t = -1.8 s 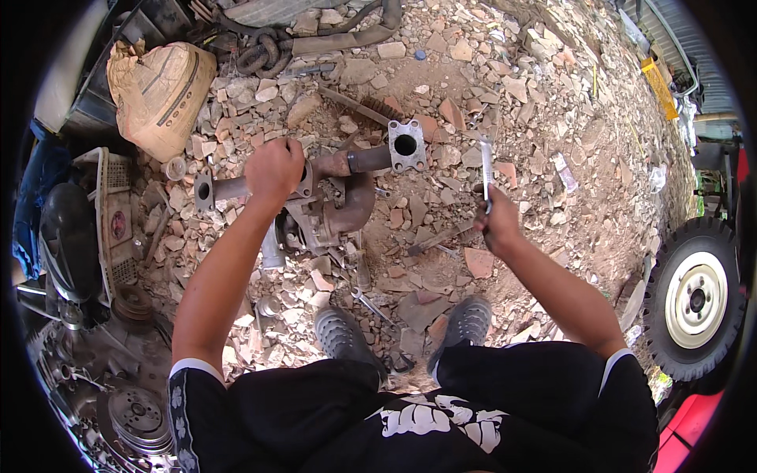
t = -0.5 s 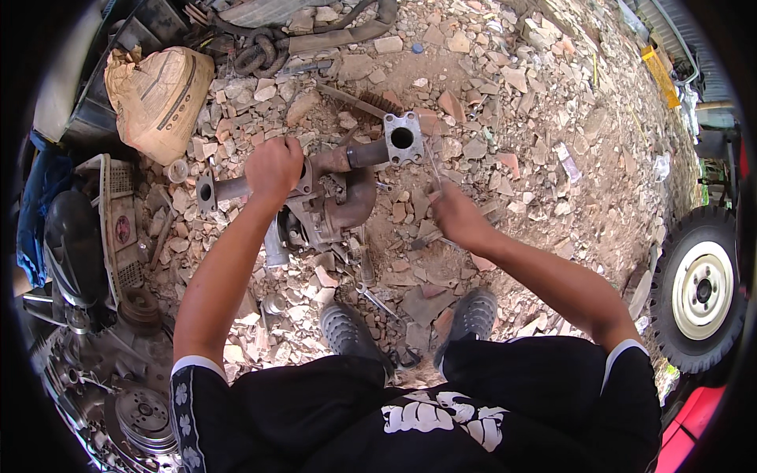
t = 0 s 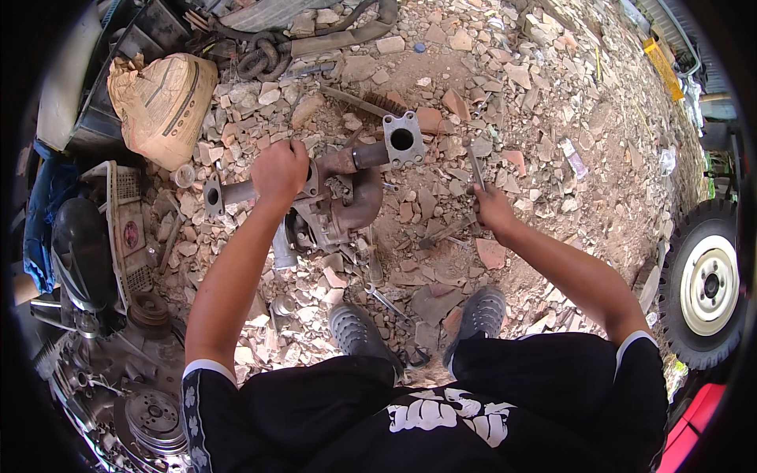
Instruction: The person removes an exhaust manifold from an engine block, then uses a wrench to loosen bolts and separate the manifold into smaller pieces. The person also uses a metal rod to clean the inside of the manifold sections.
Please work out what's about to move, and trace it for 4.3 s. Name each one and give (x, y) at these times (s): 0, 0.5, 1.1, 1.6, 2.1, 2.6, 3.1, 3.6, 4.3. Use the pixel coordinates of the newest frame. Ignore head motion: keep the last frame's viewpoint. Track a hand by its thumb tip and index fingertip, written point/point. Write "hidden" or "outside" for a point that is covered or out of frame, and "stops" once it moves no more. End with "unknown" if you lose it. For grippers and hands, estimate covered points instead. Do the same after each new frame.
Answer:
large combination wrench: (478, 175) (501, 99) (415, 108) (452, 128) (457, 74) (457, 155) (284, 60) (352, 128) (426, 133)
right hand: (476, 185)/(470, 193) (447, 116)/(449, 124) (399, 142)/(394, 134) (458, 144)/(449, 145) (470, 124)/(469, 124) (478, 173)/(479, 173) (331, 45)/(336, 36) (381, 133)/(382, 126) (456, 108)/(468, 105)

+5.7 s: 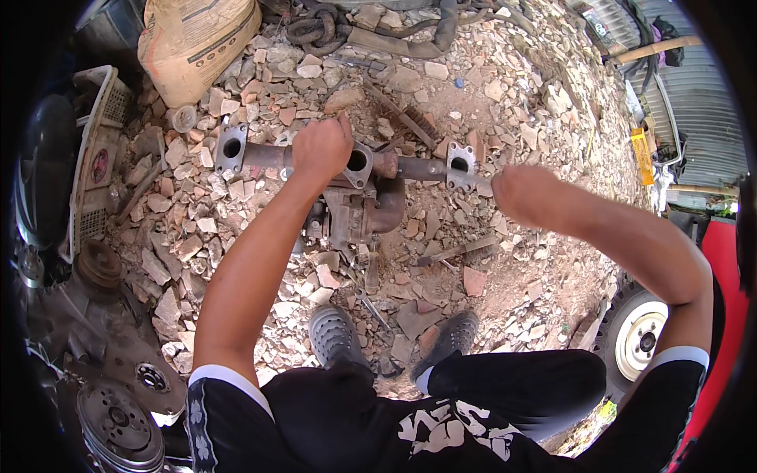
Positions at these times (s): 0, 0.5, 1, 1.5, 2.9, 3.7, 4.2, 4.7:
rusty exhaust manifold with turbo: (345, 181) (338, 184) (337, 181) (326, 183) (332, 181) (332, 182) (336, 183) (323, 181)
curved flanged exhaust pipe section: (429, 169) (424, 169) (422, 169) (413, 166) (419, 168) (418, 169) (418, 171) (405, 167)
large combination wrench: (475, 182) (463, 235) (477, 225) (455, 206) (434, 230) (475, 218) (466, 246) (455, 187)
left hand: (347, 116)/(332, 141) (340, 118)/(324, 138) (338, 116)/(321, 138) (330, 122)/(314, 142) (336, 118)/(317, 138) (335, 119)/(318, 138) (338, 119)/(322, 135) (325, 121)/(308, 140)
right hand: (500, 197)/(513, 197) (458, 247)/(446, 249) (464, 229)/(456, 223) (448, 225)/(441, 222) (430, 239)/(420, 245) (495, 221)/(504, 219) (482, 239)/(492, 242) (468, 194)/(479, 192)

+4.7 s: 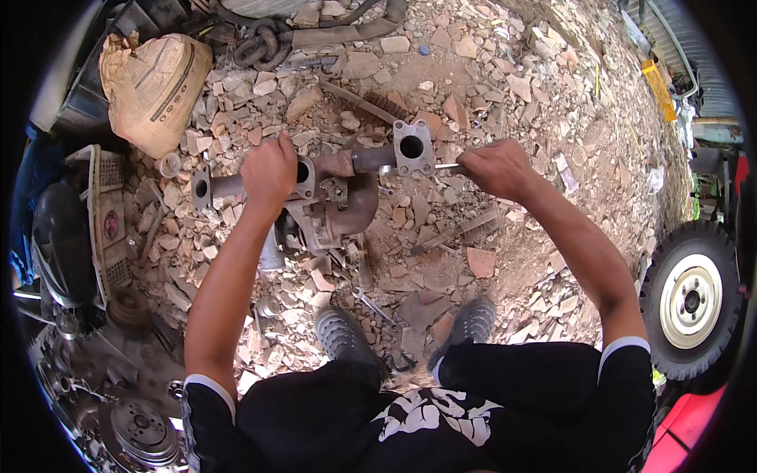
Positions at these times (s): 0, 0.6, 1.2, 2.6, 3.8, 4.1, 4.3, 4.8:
rusty exhaust manifold with turbo: (302, 192) (310, 190) (312, 188) (320, 231) (319, 231) (318, 228) (319, 229) (312, 205)
curved flanged exhaust pipe section: (382, 157) (392, 160) (389, 161) (436, 217) (441, 223) (454, 257) stops
large combination wrench: (440, 167) (468, 210) (496, 172) (477, 201) (479, 186) (469, 192) (508, 159) (512, 177)
left hand: (285, 136)/(279, 157) (295, 135)/(289, 155) (298, 132)/(291, 152) (353, 263)/(342, 246) (346, 263)/(335, 247) (347, 261)/(336, 242) (344, 258)/(334, 238) (325, 193)/(307, 175)
right hand: (455, 171)/(470, 166) (485, 216)/(498, 211) (497, 187)/(493, 187) (508, 217)/(513, 223) (498, 202)/(496, 201) (489, 212)/(491, 214) (506, 186)/(510, 193) (514, 207)/(522, 207)

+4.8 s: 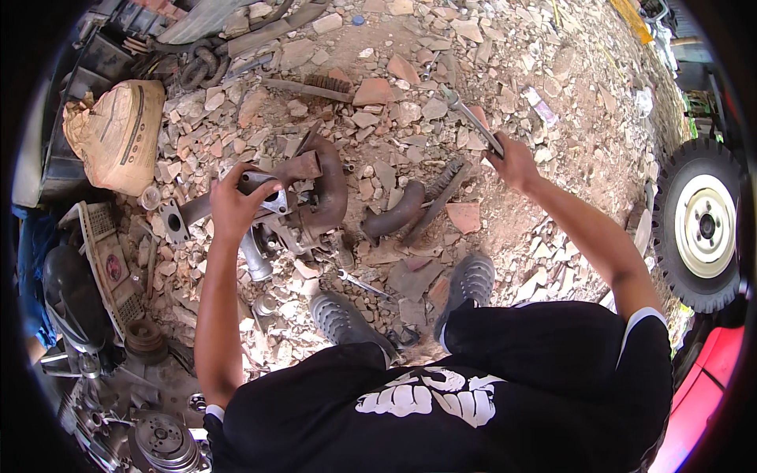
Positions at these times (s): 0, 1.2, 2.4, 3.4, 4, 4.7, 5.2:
curved flanged exhaust pipe section: (401, 213) (370, 212) (318, 208) (316, 211) (306, 219) (348, 245) (334, 227)
large combination wrench: (475, 122) (462, 130) stops
wooden wire brush: (438, 201) (438, 201) (389, 166) (330, 170) (373, 176) (378, 206) (389, 217)
left hand: (276, 185)/(256, 172) (342, 226)/(338, 208) (315, 217)/(315, 208) (324, 204)/(321, 201) (322, 223)/(303, 208) (344, 259)/(329, 225) (351, 227)/(322, 214)
right hand: (484, 152)/(494, 150) (420, 214)/(435, 211) (404, 208)/(410, 175) (371, 203)/(345, 158) (402, 213)/(393, 158) (400, 223)/(377, 186) (395, 201)/(393, 226)

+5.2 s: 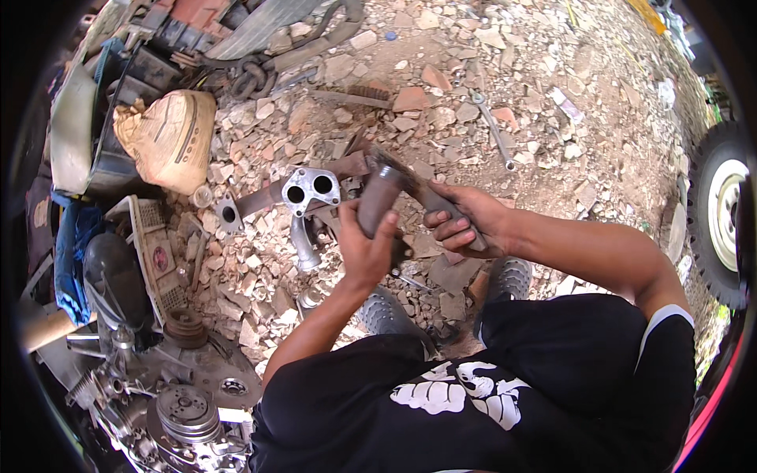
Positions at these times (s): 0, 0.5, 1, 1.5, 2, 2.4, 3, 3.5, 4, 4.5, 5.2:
rusty exhaust manifold with turbo: (309, 195) (309, 195) (309, 195) (320, 190) stops
curved flanged exhaust pipe section: (377, 203) (378, 205) (436, 250) stops
wooden wire brush: (426, 195) (453, 179) (406, 168) (412, 183) (396, 177) (405, 185) (408, 187) (399, 178) (392, 174) (395, 185) (400, 161)
left hand: (393, 211)/(367, 202) (394, 212)/(375, 213) (388, 230)/(390, 218) (333, 167)/(321, 173) (336, 166)/(324, 172) (334, 169)/(321, 172) (331, 165)/(319, 171) (334, 164)/(322, 171) stops
right hand: (433, 188)/(431, 211) (468, 174)/(456, 191) (418, 177)/(411, 162) (416, 170)/(410, 181) (410, 195)/(404, 168) (409, 184)/(404, 183) (410, 176)/(403, 188) (405, 193)/(401, 165) (403, 198)/(397, 165) (404, 208)/(401, 174) (404, 172)/(406, 158)

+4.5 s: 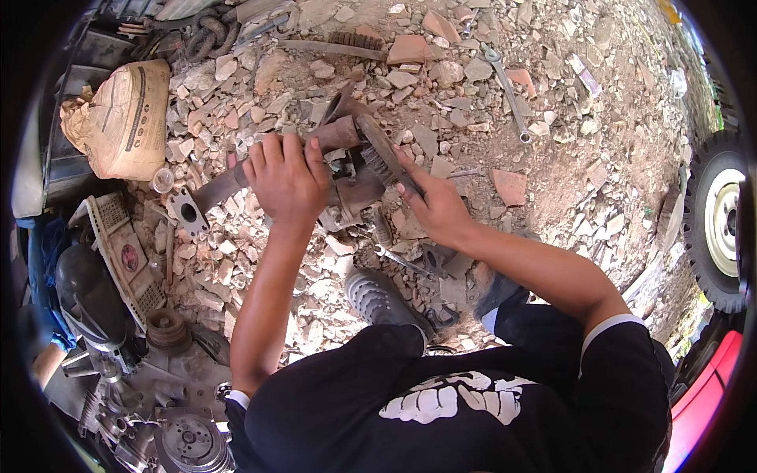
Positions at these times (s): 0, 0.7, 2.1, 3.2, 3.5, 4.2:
rusty exhaust manifold with turbo: (299, 168) (291, 170) (294, 170) (292, 174) (284, 183) (288, 180)
wooden wire brush: (390, 160) (403, 125) (423, 171) (470, 103) stops
slim red-handled tool: (232, 160) (232, 160) hidden hidden hidden (225, 206)
left hand: (312, 139)/(297, 147) (315, 141)/(299, 146) (316, 143)/(303, 147) (325, 148)/(302, 136) (316, 175)/(292, 154) (238, 195)/(232, 196)
right hand: (400, 188)/(398, 145) (401, 143)/(401, 123) (419, 166)/(410, 169) (480, 190)/(476, 183) (476, 185)/(476, 183) (492, 168)/(473, 156)

